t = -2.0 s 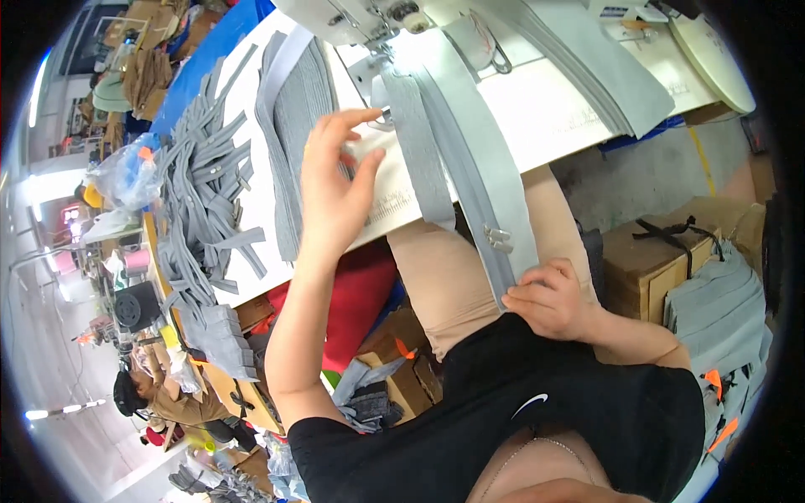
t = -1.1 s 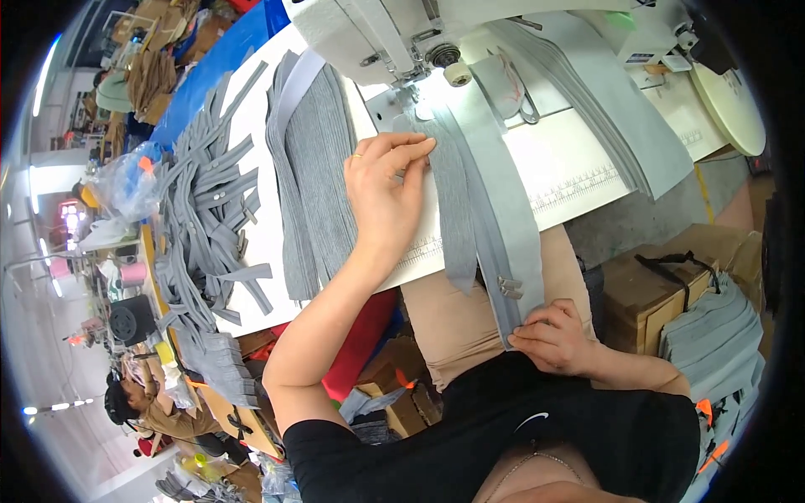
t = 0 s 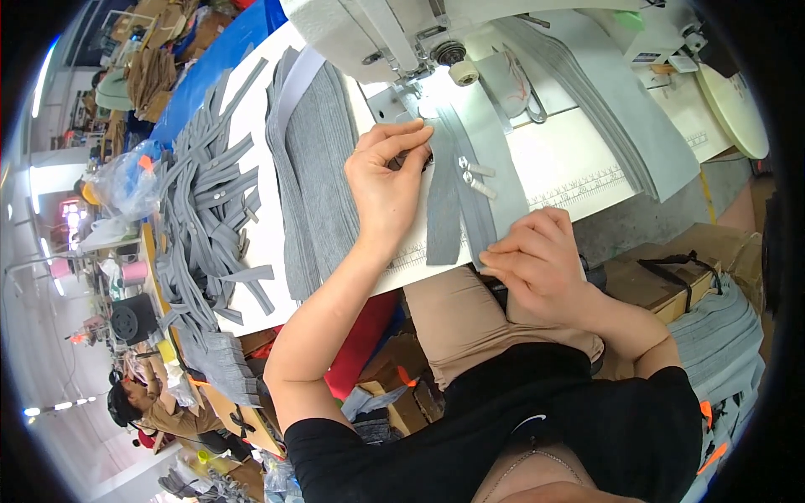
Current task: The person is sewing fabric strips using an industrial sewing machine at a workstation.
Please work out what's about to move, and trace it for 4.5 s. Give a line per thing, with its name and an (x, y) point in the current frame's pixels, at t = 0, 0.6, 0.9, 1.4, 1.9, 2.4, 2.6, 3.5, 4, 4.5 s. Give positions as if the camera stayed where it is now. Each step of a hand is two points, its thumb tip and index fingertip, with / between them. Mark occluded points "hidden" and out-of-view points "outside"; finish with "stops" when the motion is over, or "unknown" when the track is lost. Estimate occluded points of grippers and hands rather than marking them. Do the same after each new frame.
grey zipper panel with fabric strips: (468, 170) (462, 154) (462, 144) (450, 133) (445, 119) (442, 105) (440, 99) hidden hidden hidden
wide light grey fabric panel: (625, 101) (625, 101) (625, 101) (625, 101) (625, 101) (625, 101) (625, 101) (602, 70) (556, 110) (536, 178)
left hand: (424, 148)/(427, 131) (418, 148)/(427, 131) (420, 148)/(427, 130) (420, 150)/(429, 130) (427, 151)/(434, 127) (438, 151)/(433, 126) (435, 149)/(426, 127) (447, 156)/(432, 130) (566, 126)/(570, 130) (534, 200)/(535, 185)
right hand: (495, 272)/(490, 258) (487, 236)/(487, 225) (483, 216)/(484, 208) (480, 197)/(476, 189) (477, 186)/(474, 170) (474, 179)/(469, 156) (474, 178)/(468, 158) (613, 87)/(620, 89) (587, 182)/(599, 180) (534, 140)/(527, 122)

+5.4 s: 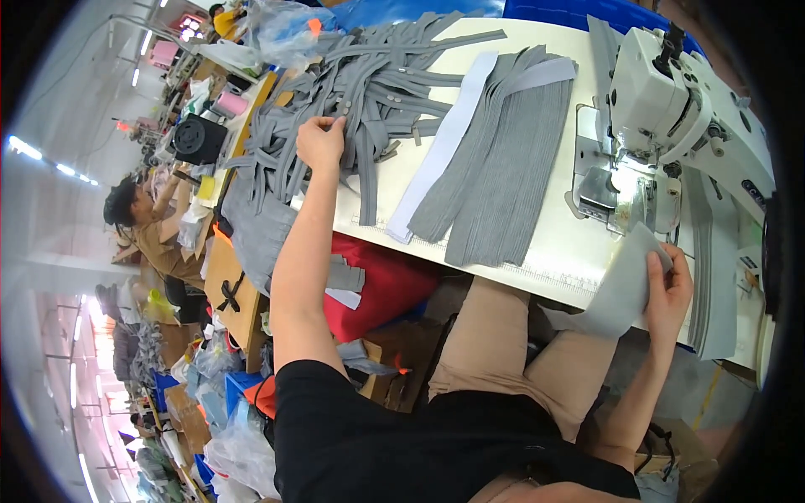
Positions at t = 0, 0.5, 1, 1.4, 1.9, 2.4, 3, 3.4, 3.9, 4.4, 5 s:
wide light grey fabric panel: (619, 289) (599, 306) (580, 332) (568, 384) (627, 334) (655, 289) (641, 300) (641, 307) (639, 316) (632, 294) (631, 291)
grey zipper with metal pulls: (345, 116) (375, 99) (553, 270) (546, 268) (600, 300) (606, 294) (597, 297) (602, 297) (610, 299) (604, 289) (608, 284)
left hand: (337, 114)/(327, 119) (351, 108)/(351, 106) (508, 241)/(489, 236) (526, 253)/(524, 239) (597, 304)/(608, 280) (610, 285)/(610, 276) (609, 261)/(606, 249) (611, 274)/(609, 263) (620, 272)/(619, 260) (602, 273)/(614, 252) (602, 262)/(613, 246)
right hand: (654, 255)/(653, 252) (628, 280)/(631, 276) (605, 335)/(606, 326) (577, 382)/(578, 375) (629, 305)/(630, 300) (608, 308)/(629, 300) (570, 340)/(565, 337) (626, 315)/(643, 310) (642, 263)/(647, 259) (623, 205)/(632, 211) (627, 174)/(634, 170)

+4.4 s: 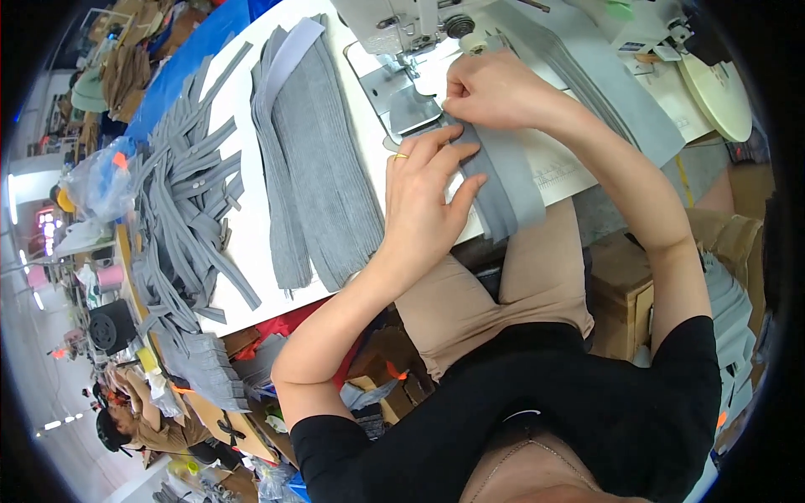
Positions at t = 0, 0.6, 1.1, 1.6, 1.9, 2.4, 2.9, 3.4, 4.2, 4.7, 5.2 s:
wide light grey fabric panel: (518, 182) (519, 175) (514, 172) (503, 156) (476, 101) stops
grey zipper with metal pulls: (491, 195) (493, 185) (493, 184) (478, 165) (479, 177) stops
narrow grey fabric strip: hidden hidden hidden hidden hidden hidden hidden (295, 182) (318, 150) (426, 156) (461, 217)
bunch of white-backed grey strips: (245, 159) (245, 159) (245, 159) (262, 181) (263, 169) (264, 187) (289, 179) (292, 130) (288, 161) stops
left hand: (478, 181)/(473, 154) (469, 172)/(467, 149) (465, 177)/(464, 155) (258, 160)/(236, 164) (260, 164)/(249, 156) (265, 178)/(253, 172) (304, 175)/(286, 146) (318, 145)/(264, 118) (314, 133)/(306, 134) (401, 123)/(404, 116) (403, 132)/(407, 136)
right hand: (450, 103)/(466, 99) (434, 71)/(442, 60) (426, 68)/(439, 57) (466, 69)/(475, 45) (472, 102)/(471, 72) (483, 125)/(483, 97) (482, 142)/(481, 117) (485, 154)/(482, 129) (455, 183)/(453, 153) (454, 206)/(447, 205) (524, 281)/(523, 266)

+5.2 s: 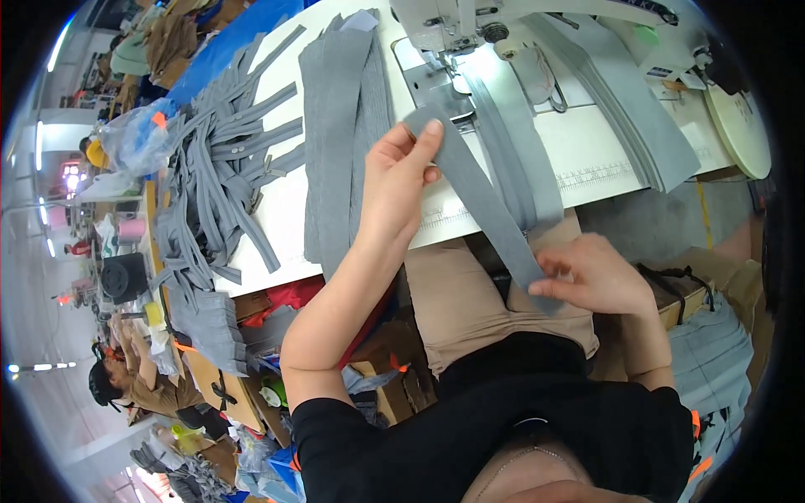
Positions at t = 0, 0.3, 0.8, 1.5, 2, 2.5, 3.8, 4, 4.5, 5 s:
narrow grey fabric strip: (484, 207) (505, 205) (500, 213) (496, 204) (483, 181) (487, 172) stops
left hand: (441, 121)/(444, 127) (490, 158)/(488, 162) (490, 159)/(493, 151) (440, 107)/(440, 92) (453, 127)/(458, 106) (457, 131)/(459, 109) (444, 82)/(439, 80) stops
right hand: (536, 279)/(537, 265) (514, 181)/(522, 158) (497, 177)/(503, 173) (468, 121)/(484, 118) (473, 121)/(485, 118) (484, 111)/(491, 108) (475, 117)/(483, 115) (476, 113)/(487, 111) (476, 113)/(495, 116) (476, 110)/(496, 113)

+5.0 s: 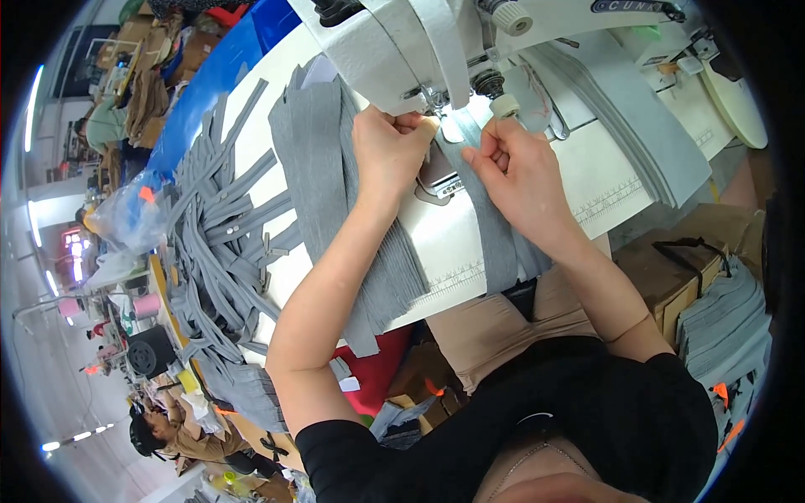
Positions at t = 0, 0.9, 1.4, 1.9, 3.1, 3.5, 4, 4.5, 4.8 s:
wide light grey fabric panel: hidden (553, 212) (558, 218) (548, 213) (549, 218) (544, 217) (541, 218) (533, 191) (533, 191)
grey zipper with metal pulls: (528, 254) (523, 221) (527, 224) (521, 223) (523, 228) (522, 226) (522, 226) (512, 215) (507, 206)
narrow grey fabric strip: (489, 220) (495, 213) (495, 215) (482, 215) (487, 220) (484, 218) (482, 217) (478, 206) (447, 217)
left hand: (429, 123)/(420, 120) (457, 155)/(439, 137) (447, 145)/(423, 122) (430, 132)/(417, 124) (465, 197)/(450, 148) (464, 196)/(448, 151) (465, 197)/(450, 150) (493, 239)/(466, 219) (468, 252)/(448, 228)
right hand: (469, 155)/(491, 155) (464, 111)/(477, 92) (459, 111)/(481, 94) (453, 110)/(470, 92) (454, 115)/(469, 93) (454, 113)/(468, 93) (454, 108)/(466, 86) (546, 281)/(557, 268) (528, 281)/(540, 275)

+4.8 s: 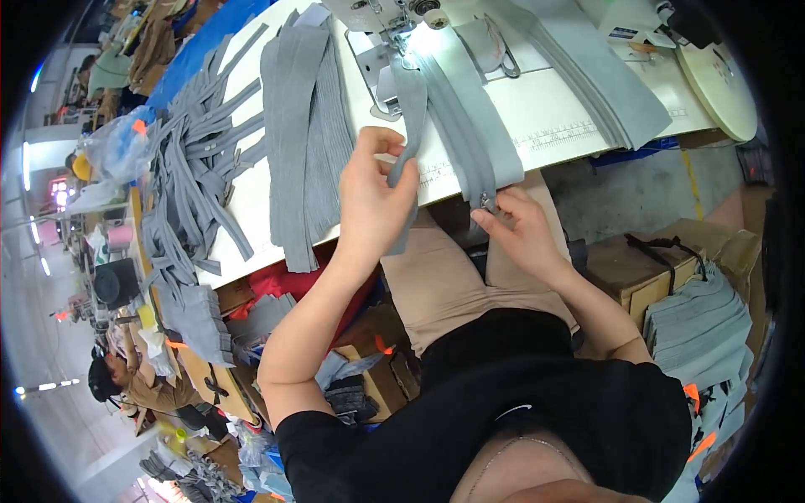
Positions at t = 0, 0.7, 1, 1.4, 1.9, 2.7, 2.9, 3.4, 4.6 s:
wide light grey fabric panel: (491, 126) (491, 126) (491, 126) (509, 201) (509, 198) (506, 193) (501, 189) (496, 165) (489, 148)
grey zipper with metal pulls: (465, 145) (471, 172) (474, 187) (478, 210) (477, 207) (474, 198) (468, 192) (464, 174) (465, 170)
narrow grey fabric strip: (407, 151) (426, 180) (441, 179) (446, 207) (444, 204) (423, 167) (423, 167) (423, 167) (439, 150)
left hand: (418, 170)/(401, 145) (437, 226)/(440, 208) (479, 214)/(473, 210) (492, 258)/(488, 255) (493, 264)/(491, 260) (464, 193)/(466, 203) (458, 196)/(462, 205) (362, 174)/(366, 158) (410, 105)/(420, 91)
right hand: (479, 215)/(494, 215) (480, 231)/(495, 239) (485, 255)/(495, 258) (500, 293)/(512, 293) (507, 303)/(509, 291) (499, 320)/(501, 310) (500, 317)/(497, 308) (498, 308)/(493, 300) (490, 300)/(487, 295)

